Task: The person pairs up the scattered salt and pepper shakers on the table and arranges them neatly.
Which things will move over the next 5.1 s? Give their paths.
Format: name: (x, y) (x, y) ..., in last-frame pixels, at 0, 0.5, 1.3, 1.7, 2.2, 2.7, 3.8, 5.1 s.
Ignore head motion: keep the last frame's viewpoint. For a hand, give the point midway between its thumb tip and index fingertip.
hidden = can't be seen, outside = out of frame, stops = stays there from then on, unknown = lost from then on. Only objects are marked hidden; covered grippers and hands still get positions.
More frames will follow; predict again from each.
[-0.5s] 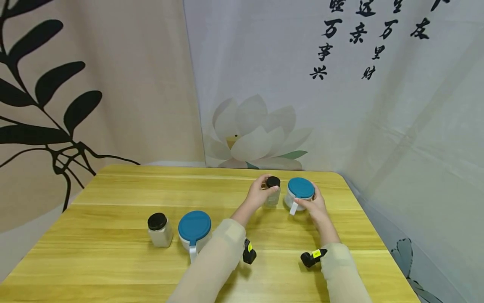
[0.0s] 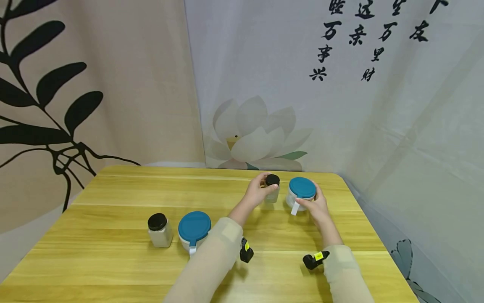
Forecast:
glass shaker with black lid: (271, 189) (270, 187) (268, 189) (268, 191) (267, 193) (265, 195) (262, 205) (258, 217)
white seasoning jar with blue lid: (301, 194) (301, 193) (303, 195) (302, 196) (300, 196) (299, 197) (297, 203) (293, 216)
left hand: (271, 179) (269, 177) (267, 179) (267, 181) (265, 184) (263, 186) (260, 196) (256, 207)
right hand: (300, 189) (299, 188) (301, 190) (301, 190) (298, 191) (297, 192) (295, 200) (291, 212)

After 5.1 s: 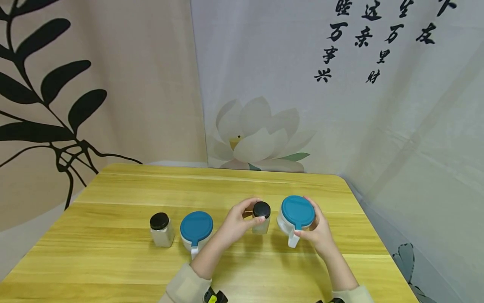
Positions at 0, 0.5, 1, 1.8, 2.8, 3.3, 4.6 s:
glass shaker with black lid: (261, 218) (259, 222) (257, 224) (253, 225) (252, 228) (253, 229) (256, 231)
white seasoning jar with blue lid: (296, 217) (294, 221) (291, 224) (286, 229) (285, 231) stops
left hand: (259, 208) (258, 211) (256, 215) (252, 216) (251, 218) stops
right hand: (294, 214) (292, 217) (288, 221) (284, 225) unknown

